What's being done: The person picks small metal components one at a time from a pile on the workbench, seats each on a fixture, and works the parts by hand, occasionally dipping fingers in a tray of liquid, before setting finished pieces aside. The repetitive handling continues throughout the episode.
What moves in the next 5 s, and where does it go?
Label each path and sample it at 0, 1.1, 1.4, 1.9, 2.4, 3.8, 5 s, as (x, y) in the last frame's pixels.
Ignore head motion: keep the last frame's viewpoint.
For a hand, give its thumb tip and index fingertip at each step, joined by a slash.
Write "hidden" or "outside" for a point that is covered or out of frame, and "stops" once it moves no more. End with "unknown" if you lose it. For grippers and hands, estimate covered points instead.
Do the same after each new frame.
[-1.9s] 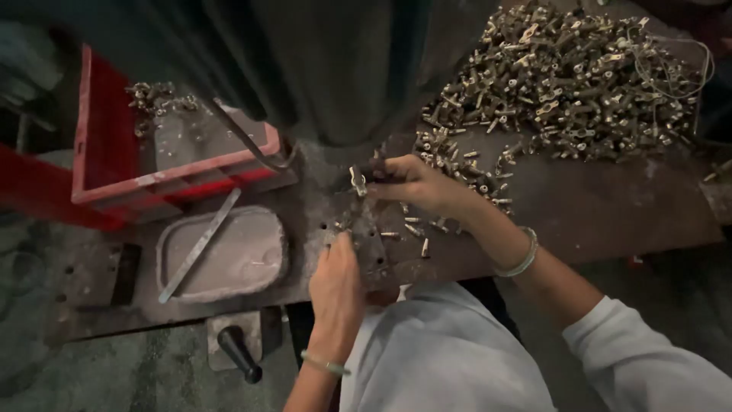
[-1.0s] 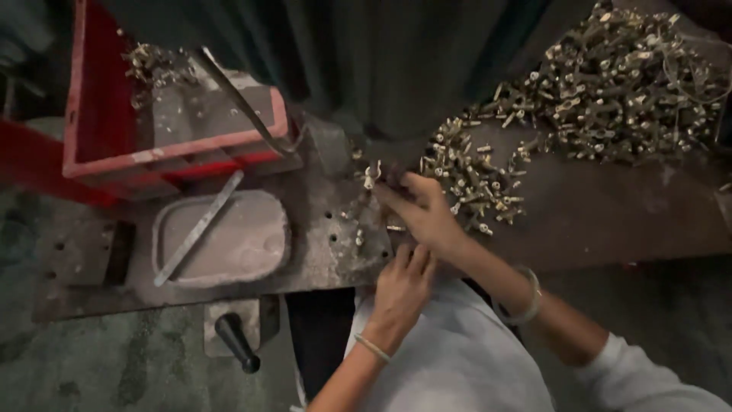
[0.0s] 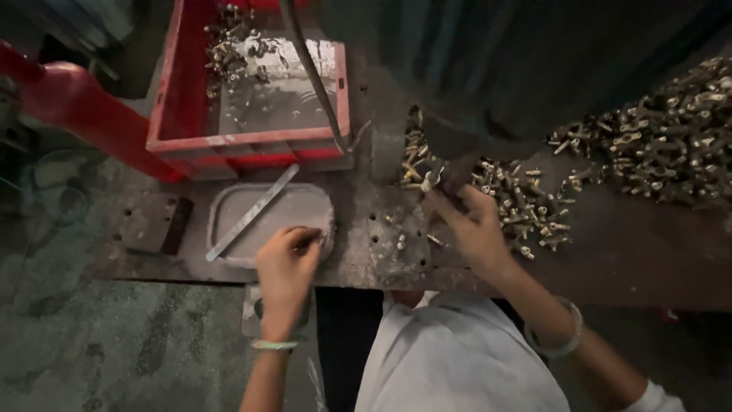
dark metal fitting with brass end: (439, 179) (439, 180) (437, 181) (434, 188) (424, 274) (438, 192) (436, 174)
left hand: (314, 239)/(312, 229) (404, 224)/(388, 209) (407, 226)/(400, 209) (399, 215)/(386, 182) (404, 260)/(404, 244) (499, 246)/(489, 235) (456, 286)/(468, 274)
right hand: (432, 197)/(427, 193) (434, 197)/(428, 196) (435, 196)/(427, 194) (433, 199)/(427, 199) (437, 287)/(441, 279) (445, 193)/(443, 195) (430, 200)/(423, 194)

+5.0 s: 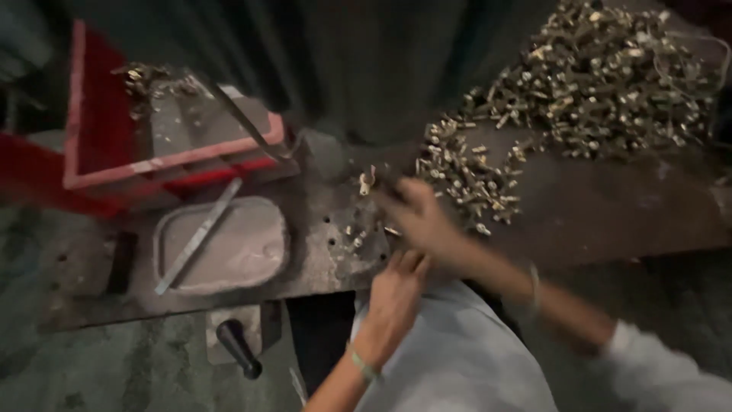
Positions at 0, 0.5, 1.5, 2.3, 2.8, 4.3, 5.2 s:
small brass pin: hidden (268, 262) (347, 263) hidden hidden hidden hidden
left hand: (415, 287)/(425, 273) (264, 267)/(263, 255) (347, 278)/(341, 266) (346, 241)/(336, 227) (327, 239)/(303, 206) (370, 200)/(358, 174) (361, 255)/(362, 223)

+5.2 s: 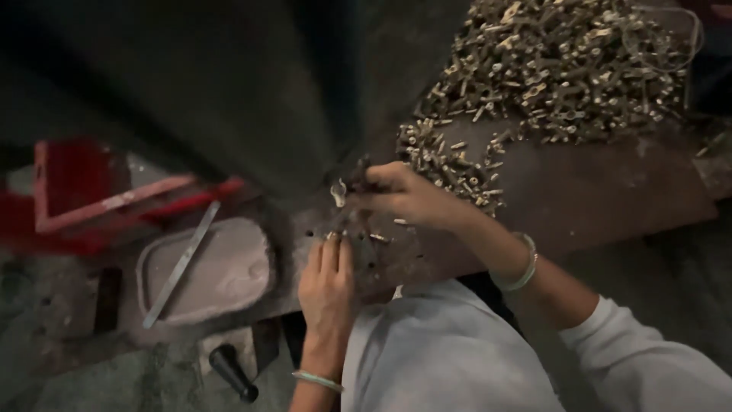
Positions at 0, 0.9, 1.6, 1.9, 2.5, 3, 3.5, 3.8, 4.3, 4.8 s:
dark metal fitting with brass end: (348, 190) (347, 189) (346, 192) (347, 189) (351, 197) (353, 197) (350, 204) (359, 222) (349, 201) (364, 234)
left hand: (346, 265)/(342, 232) (234, 290)/(229, 284) (333, 296)/(323, 290) (341, 289)/(331, 284) (330, 252)/(324, 233) (336, 294)/(324, 278) (321, 236)/(319, 207) (315, 256)/(317, 232) (320, 255)/(301, 234) (321, 262)/(321, 236)
right hand: (354, 206)/(346, 208) (349, 211)/(341, 209) (345, 211)/(341, 213) (347, 209)/(341, 209) (349, 215)/(344, 217) (352, 214)/(347, 217) (365, 221)/(360, 221) (360, 234)/(351, 226) (353, 218)/(347, 214) (367, 243)/(357, 233)

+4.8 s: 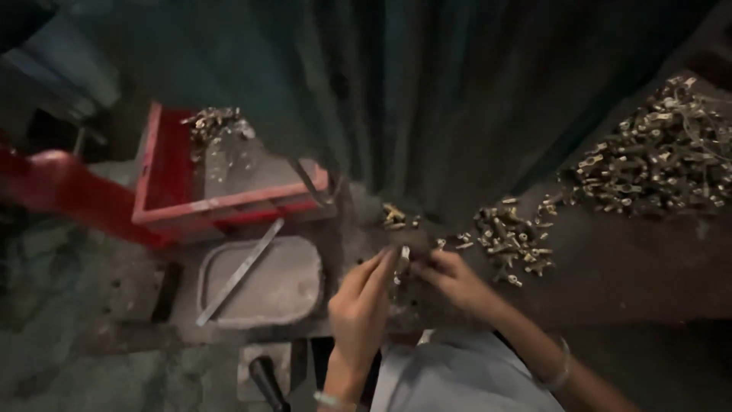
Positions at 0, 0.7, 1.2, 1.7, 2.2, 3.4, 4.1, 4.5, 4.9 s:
dark metal fitting with brass end: (409, 254) (393, 260) (415, 219) (410, 230) (415, 215) (416, 213) (410, 211) stops
small brass pin: (417, 268) (417, 268) (417, 268) hidden hidden (296, 280) (367, 300) hidden hidden
left hand: (379, 270)/(388, 245) (313, 258)/(305, 240) (408, 230)/(381, 204) (449, 246)/(452, 243) (442, 293)/(437, 273) (291, 289)/(295, 271) (360, 314)/(353, 304) (382, 306)/(378, 292) (382, 276)/(378, 240)
right hand: (412, 263)/(403, 252) (417, 291)/(404, 283) (418, 236)/(408, 228) (418, 233)/(415, 240) (415, 222)/(414, 231) (415, 233)/(408, 227) stops

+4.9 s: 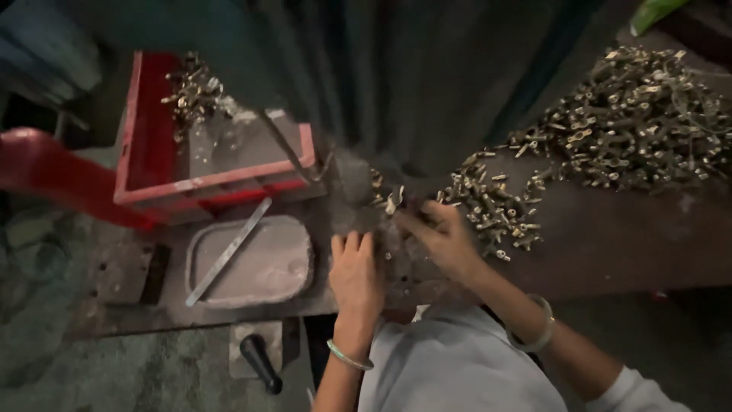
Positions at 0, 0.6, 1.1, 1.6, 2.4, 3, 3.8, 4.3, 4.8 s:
dark metal fitting with brass end: (401, 203) (395, 208) (402, 220) (403, 289) (412, 211) (403, 215) (403, 200) stops
left hand: (375, 262)/(370, 227) (356, 267)/(353, 254) (368, 250)/(358, 221) (394, 298)/(391, 279) (402, 221)/(397, 198) (439, 252)/(432, 236) (435, 254)/(436, 249) (287, 273)/(285, 262) (327, 292)/(324, 283)
right hand: (403, 219)/(400, 219) (400, 218)/(395, 220) (410, 232)/(400, 224) (414, 301)/(414, 289) (416, 227)/(409, 215) (414, 215)/(422, 213) (405, 216)/(400, 211) (401, 218)/(393, 213) (402, 218)/(396, 220)

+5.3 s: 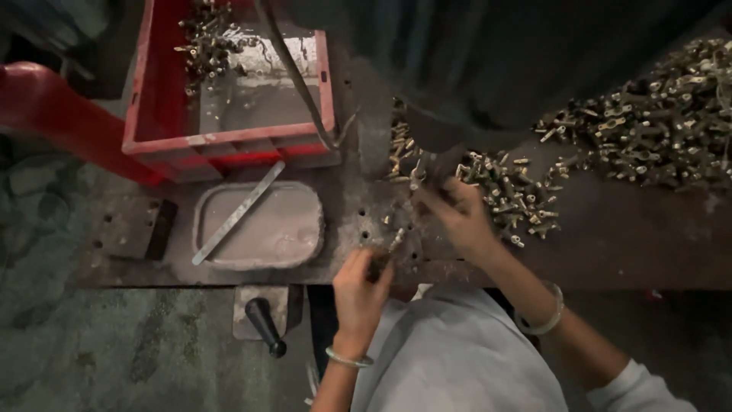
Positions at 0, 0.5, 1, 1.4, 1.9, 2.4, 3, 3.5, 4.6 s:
dark metal fitting with brass end: (426, 174) (426, 177) (422, 185) (421, 185) (417, 208) (407, 232) (429, 187) (417, 202) (428, 182)
left hand: (388, 268)/(383, 253) (397, 235)/(390, 214) (376, 246)/(360, 229) (378, 251)/(366, 232) (386, 222)/(392, 198) (331, 247)/(338, 234) (422, 188)/(418, 167) (446, 214)/(426, 202) (399, 269)/(403, 229)
right hand: (423, 194)/(418, 196) (426, 197)/(419, 188) (424, 199)/(417, 193) (421, 199)/(412, 203) (426, 220)/(417, 206) (435, 268)/(424, 256) (426, 203)/(417, 200) (418, 199)/(423, 181) (437, 196)/(427, 190)

